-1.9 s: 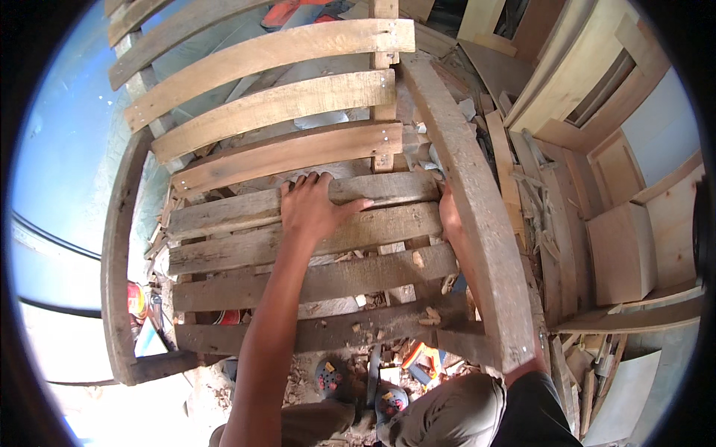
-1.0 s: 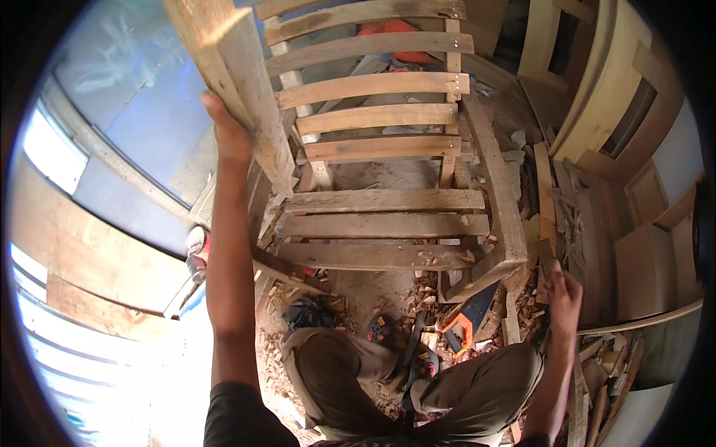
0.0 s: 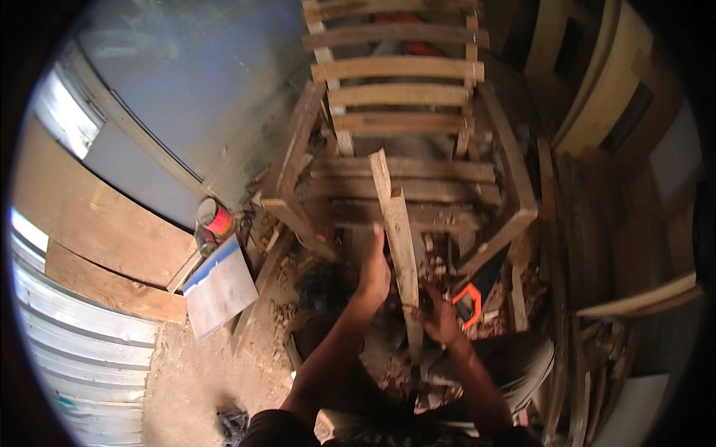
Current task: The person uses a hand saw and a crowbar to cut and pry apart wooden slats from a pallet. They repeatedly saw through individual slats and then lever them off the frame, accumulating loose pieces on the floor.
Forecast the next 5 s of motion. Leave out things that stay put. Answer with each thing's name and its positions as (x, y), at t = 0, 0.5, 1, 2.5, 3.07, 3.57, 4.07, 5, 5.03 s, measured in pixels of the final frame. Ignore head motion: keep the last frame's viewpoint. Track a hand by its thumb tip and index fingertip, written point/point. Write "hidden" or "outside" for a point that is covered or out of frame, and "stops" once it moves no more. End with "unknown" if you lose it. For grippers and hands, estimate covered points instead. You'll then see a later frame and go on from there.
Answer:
notched wooden plank: (401, 251) (391, 258) (361, 262) (423, 260) (428, 175) (432, 176) (426, 171) (422, 180) (409, 182)
left hand: (374, 227)/(392, 222) (371, 232)/(365, 208) (342, 234)/(333, 217) (242, 232)/(256, 214) (337, 166)/(335, 165) (376, 182)/(371, 201) (497, 175)/(467, 157) (485, 205)/(461, 165) (481, 205)/(457, 165)
right hand: (408, 312)/(421, 281) (431, 298)/(439, 285) (418, 319)/(423, 312) (542, 294)/(532, 279) (544, 197)/(529, 205) (529, 236)/(514, 250) (454, 280)/(454, 295) (444, 309)/(452, 303) (438, 311)/(445, 303)

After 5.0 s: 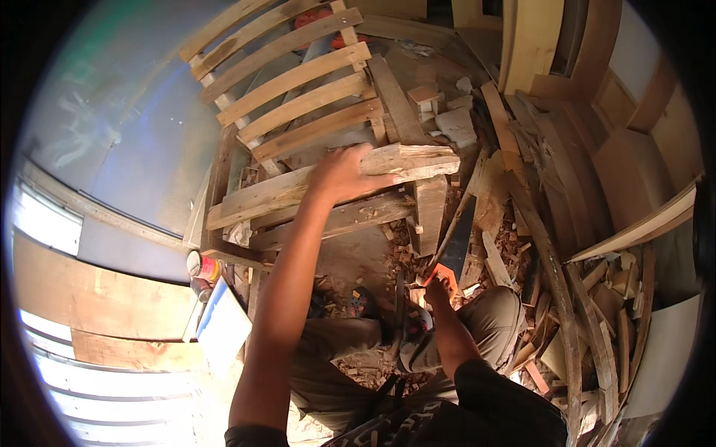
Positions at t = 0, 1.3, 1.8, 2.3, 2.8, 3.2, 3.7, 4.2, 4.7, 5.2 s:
notched wooden plank: (327, 181) (344, 164) (342, 164) (341, 162) (333, 159) (331, 155) (349, 182) (348, 193) (346, 195) (345, 199)
hand saw with orange handle: (453, 248) (469, 257) (475, 250) (459, 225) (453, 194) (463, 175) (480, 220) (469, 268) (461, 229) (487, 259)
left hand: (393, 184)/(365, 149) (436, 150)/(409, 138) (438, 151)/(406, 137) (439, 149)/(411, 134) (421, 122)/(404, 134) (419, 121)/(400, 128) (428, 151)/(402, 153) (411, 149)/(402, 168) (410, 155)/(401, 171) (410, 160)/(404, 173)
right hand: (429, 289)/(436, 280) (482, 319)/(482, 303) (474, 321)/(477, 318) (469, 275)/(467, 276) (463, 240)/(468, 235) (474, 230)/(471, 247) (469, 288)/(472, 284) (471, 355)/(476, 357) (461, 317)/(465, 315) (484, 331)/(489, 335)

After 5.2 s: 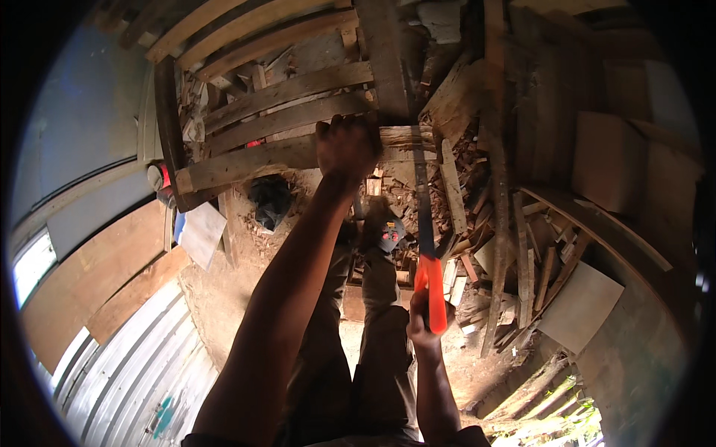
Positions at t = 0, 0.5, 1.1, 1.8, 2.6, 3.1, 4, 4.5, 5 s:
notched wooden plank: (302, 153) (322, 137) (313, 143) (273, 153) (278, 150) stops
hand saw with orange handle: (426, 229) (436, 197) (480, 201) (410, 200) (396, 204) (399, 234) (404, 224) (399, 137) (401, 200)
left hand: (369, 126)/(361, 132) (374, 113)/(371, 111) (419, 102)/(394, 114) (339, 108)/(321, 133) (345, 101)/(330, 115) (343, 107)/(328, 137) (343, 104)/(328, 131) (354, 104)/(335, 133) (349, 108)/(332, 137)
right hand: (414, 298)/(417, 298) (424, 283)/(426, 285) (449, 296)/(447, 297) (400, 292)/(398, 291) (389, 286)/(393, 288) (396, 320)/(396, 321) (399, 305)/(403, 307) (391, 233)/(398, 224) (399, 277)/(406, 264)

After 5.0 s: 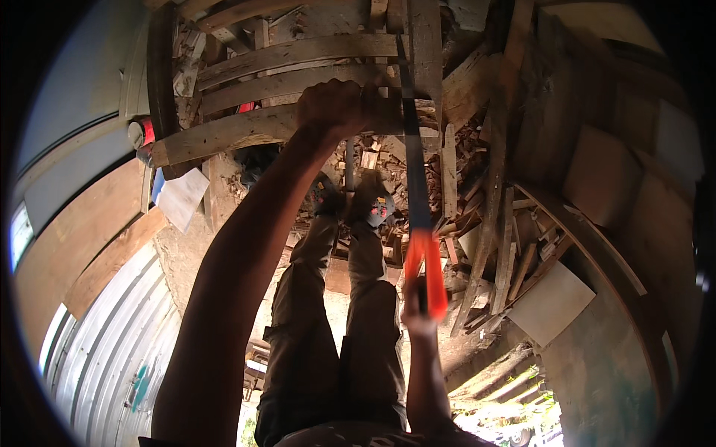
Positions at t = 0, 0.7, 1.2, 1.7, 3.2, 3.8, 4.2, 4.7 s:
notched wooden plank: (293, 121) (293, 117) (293, 119) (289, 118) (296, 119) (302, 113) (298, 102) (299, 102)
hand saw with orange handle: (417, 190) (416, 153) (407, 233) (404, 212) (413, 250) (411, 134) (392, 121) (366, 222)
left hand: (379, 85)/(350, 111) (380, 83)/(349, 105) (374, 79)/(345, 103) (363, 81)/(333, 96) (365, 76)/(343, 96) (366, 77)/(346, 87) (364, 83)/(340, 78) (342, 63)/(309, 81)
right hand: (406, 268)/(414, 256) (390, 253)/(393, 250) (393, 291)/(399, 278) (389, 292)/(395, 279) (402, 309)/(409, 294) (382, 206)/(390, 202) (373, 210)/(383, 193) (370, 323)/(377, 321)

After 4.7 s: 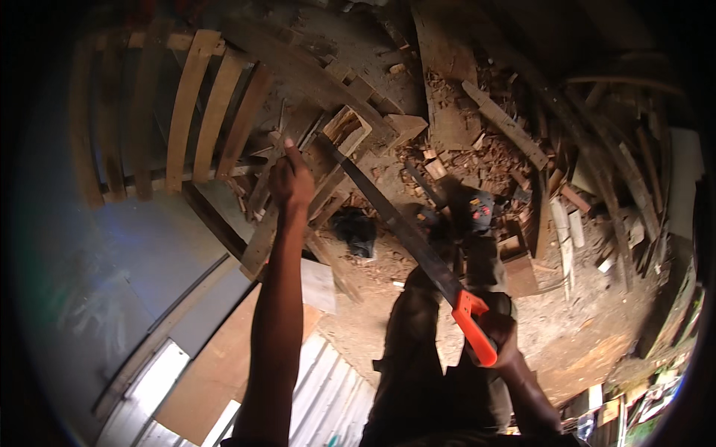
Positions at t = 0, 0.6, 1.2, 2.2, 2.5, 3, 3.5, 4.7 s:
notched wooden plank: (296, 184) (296, 182) (296, 173) (298, 183) (295, 189) (299, 194) (298, 189) (300, 202)
hand saw with orange handle: (412, 240) (362, 182) (361, 188) (430, 246) (367, 154) (395, 145) (372, 116) (487, 210)
left hand: (290, 140)/(298, 162) (295, 135)/(303, 159) (293, 131)/(294, 146) (297, 143)/(308, 168) (307, 130)/(314, 153) (307, 128)/(319, 152) (312, 121)/(325, 135) (310, 121)/(332, 159)
right hand: (460, 340)/(468, 336) (405, 273)/(411, 251) (409, 281)/(411, 259) (444, 322)/(444, 295) (404, 222)/(404, 214) (431, 235)/(436, 236) (425, 200)/(421, 194) (498, 298)/(497, 279)

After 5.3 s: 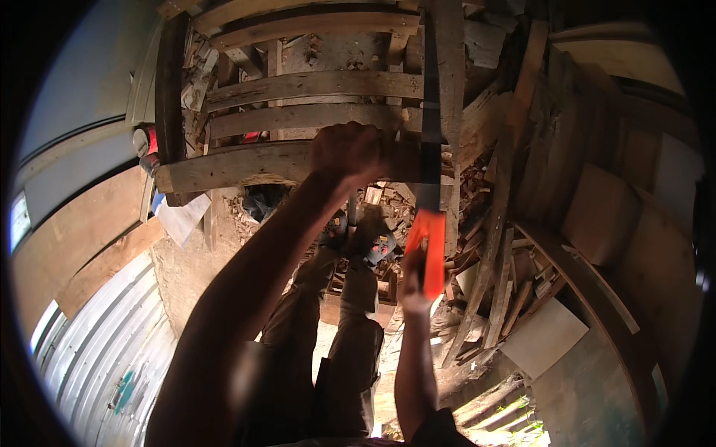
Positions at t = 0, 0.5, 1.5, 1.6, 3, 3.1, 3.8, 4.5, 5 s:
notched wooden plank: (304, 161) (307, 163) (294, 134) (291, 135) (326, 141) (331, 140) (307, 146) (305, 156) (296, 169)
hand saw with orange handle: (430, 179) (420, 227) (368, 270) (361, 269) (349, 268) (375, 211) (393, 265) (428, 183) (416, 380)
left hand: (393, 130)/(365, 152) (394, 124)/(363, 147) (325, 106)/(317, 85) (328, 99)/(317, 82) (365, 100)/(329, 114) (374, 116)/(333, 112) (365, 112)/(358, 96) (397, 122)/(366, 135) (391, 186)/(376, 134)
right hand: (405, 280)/(416, 272) (394, 312)/(394, 312) (371, 336)/(374, 332) (375, 352)/(377, 349) (359, 360)/(361, 346) (366, 306)/(372, 286) (376, 327)/(387, 312) (409, 277)/(412, 265) (411, 414)/(411, 422)

